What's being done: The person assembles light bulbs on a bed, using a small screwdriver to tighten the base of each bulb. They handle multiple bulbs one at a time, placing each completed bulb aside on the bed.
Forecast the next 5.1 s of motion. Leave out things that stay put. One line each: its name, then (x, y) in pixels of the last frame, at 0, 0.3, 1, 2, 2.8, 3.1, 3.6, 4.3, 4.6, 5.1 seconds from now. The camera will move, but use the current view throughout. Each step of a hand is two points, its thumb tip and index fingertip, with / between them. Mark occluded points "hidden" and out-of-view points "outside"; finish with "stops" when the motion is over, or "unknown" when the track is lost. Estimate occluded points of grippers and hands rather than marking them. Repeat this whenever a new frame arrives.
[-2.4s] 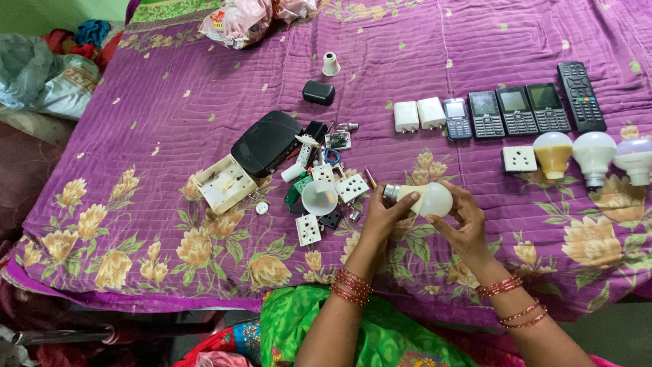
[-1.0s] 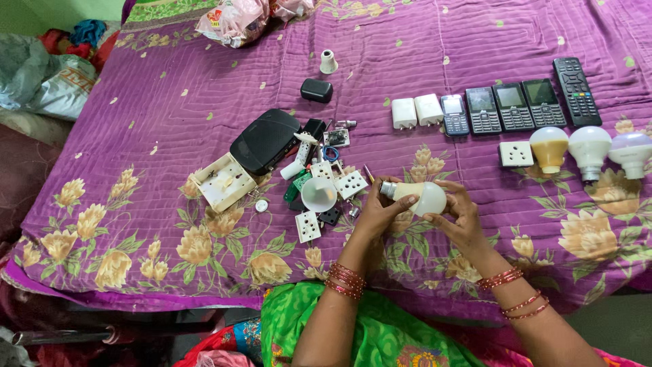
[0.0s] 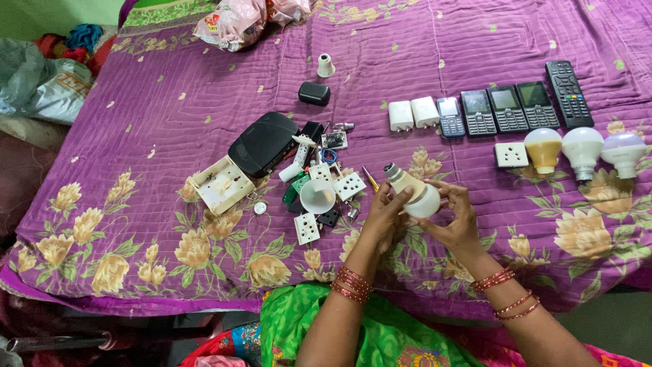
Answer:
cream and white LED bulb: (414, 193) (416, 192) (415, 195) (418, 194) (352, 173) (341, 172) (329, 169) (415, 195) (426, 202) (460, 177)
white square five-pin socket: (510, 155) (510, 155) (510, 155) (510, 155) (506, 155) (490, 151) (388, 146) (393, 151) stops
left hand: (409, 191)/(407, 183) (406, 187)/(408, 183) (408, 191)/(404, 186) (425, 201)/(416, 181) (360, 183)/(346, 161) (348, 180)/(332, 158) (338, 179)/(321, 155) (411, 202)/(430, 194) (421, 212)/(431, 190) (419, 204)/(423, 177)
right hand: (415, 219)/(437, 190) (419, 216)/(443, 189) (418, 218)/(439, 187) (418, 218)/(426, 184) (509, 174)/(496, 140) (505, 159)/(486, 132) (404, 153)/(386, 130) (426, 209)/(429, 175) (428, 220)/(430, 176) (452, 198)/(468, 158)

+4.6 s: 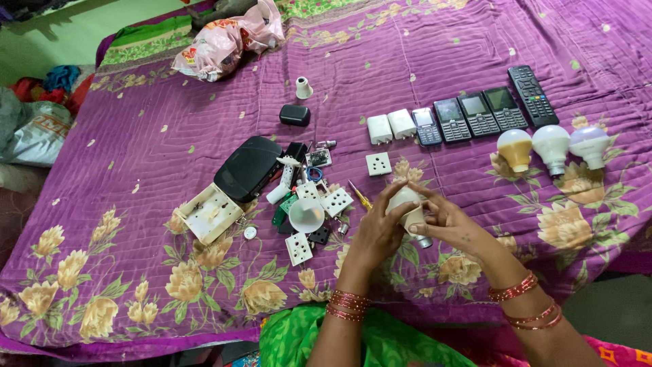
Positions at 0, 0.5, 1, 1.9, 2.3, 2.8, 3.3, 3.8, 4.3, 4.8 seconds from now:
cream and white LED bulb: (410, 211) (439, 183) (467, 153) stops
left hand: (406, 221)/(413, 199) (403, 214)/(404, 187) (399, 216)/(400, 189) stops
right hand: (414, 228)/(410, 185) (434, 204)/(444, 165) (469, 169)/(472, 133) (456, 164)/(474, 132) (460, 157)/(472, 132) (456, 159)/(472, 129) (459, 157)/(479, 135) (460, 162)/(479, 137) (458, 162)/(478, 133) (461, 161)/(471, 135)

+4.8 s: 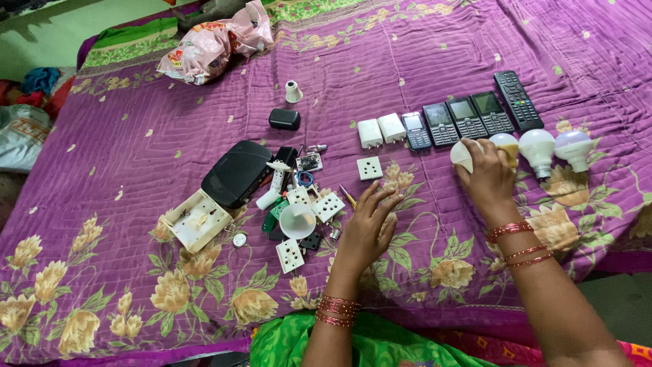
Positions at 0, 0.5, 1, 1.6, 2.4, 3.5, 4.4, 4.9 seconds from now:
cream and white LED bulb: (463, 156) (459, 150) (460, 151) (462, 157) (465, 164) (470, 161) (470, 172) (468, 151)
right hand: (456, 165)/(466, 139) (451, 161)/(466, 134) (451, 160)/(468, 136) (451, 170)/(472, 141) (455, 173)/(472, 145) (456, 173)/(477, 151) (462, 184)/(480, 160) (441, 184)/(455, 164)

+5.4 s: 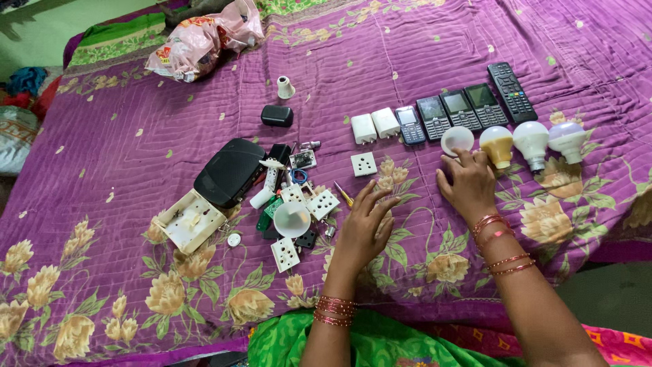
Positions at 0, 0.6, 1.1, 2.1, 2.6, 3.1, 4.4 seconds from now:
cream and white LED bulb: (456, 146) (441, 164) (403, 205) (400, 222) (396, 210) (389, 213) (393, 214)
left hand: (393, 220)/(397, 200) (392, 223)/(394, 204) (393, 206)/(383, 180) (417, 239)/(401, 201) (381, 204)/(387, 191) (375, 201)/(386, 194) (384, 205)/(382, 194)
right hand: (439, 173)/(444, 159) (440, 179)/(442, 167) (403, 225)/(404, 197) (409, 244)/(390, 192) (410, 225)/(406, 199) (409, 228)/(401, 204) (398, 232)/(401, 204)

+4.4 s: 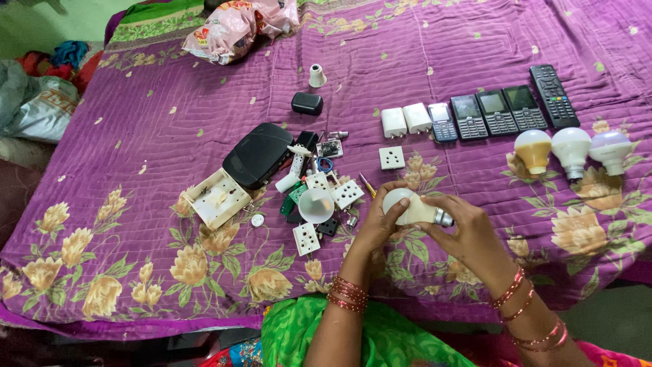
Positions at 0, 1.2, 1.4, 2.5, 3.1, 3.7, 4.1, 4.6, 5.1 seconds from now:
cream and white LED bulb: (414, 209) (487, 143) (483, 145) (497, 159) stops
translucent white bulb dome: (316, 205) (316, 205) (316, 205) (316, 205) (325, 207) (318, 197) (407, 214) (425, 214) (433, 208)
left hand: (406, 199)/(404, 188) (407, 204)/(408, 179) (408, 205)/(412, 181) (370, 192)/(369, 176) (340, 206)/(322, 185) (334, 196)/(307, 180) (390, 199)/(397, 194) (426, 216)/(426, 209) (382, 204)/(375, 195)
right hand: (418, 227)/(424, 199) (484, 160)/(497, 123) (480, 162)/(492, 125) (443, 187)/(457, 159) (427, 213)/(429, 204) (428, 213)/(430, 206) (425, 219)/(426, 197) (426, 233)/(433, 196) (423, 224)/(440, 199)

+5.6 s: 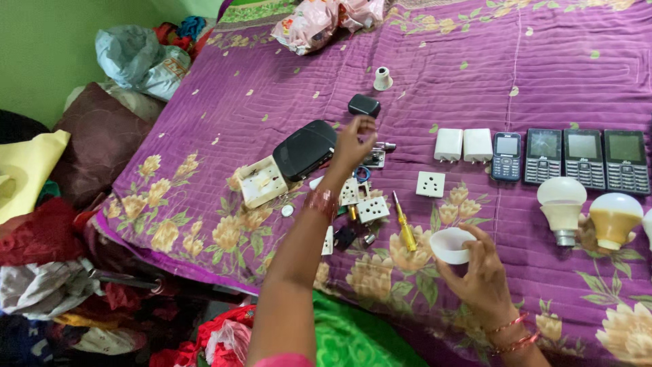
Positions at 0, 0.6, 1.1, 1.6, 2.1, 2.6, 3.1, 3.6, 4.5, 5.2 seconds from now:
translucent white bulb dome: (452, 246) (447, 242) (471, 260) (447, 271) (452, 248) (441, 245) (483, 259) (508, 249) stops
white cone-shaped bulb housing: (382, 79) (376, 75) (426, 238) (419, 253) (405, 245) (405, 247) (389, 234) (395, 241) (421, 277) (475, 268)
left hand: (378, 134)/(376, 121) (374, 77)/(365, 64) (418, 244)/(412, 223) (412, 253)/(414, 236) (401, 254)/(394, 237) (402, 260)/(392, 220) (404, 244)/(393, 225) (414, 251)/(391, 225) (430, 277)/(423, 253) (411, 261)/(416, 261)
right hand: (437, 262)/(462, 242) (433, 267)/(451, 238) (463, 278)/(486, 251) (447, 287)/(458, 262) (453, 268)/(462, 253) (456, 267)/(454, 245) (466, 264)/(507, 250) (484, 258)/(531, 235) (420, 299)/(433, 278) (468, 273)/(514, 253)

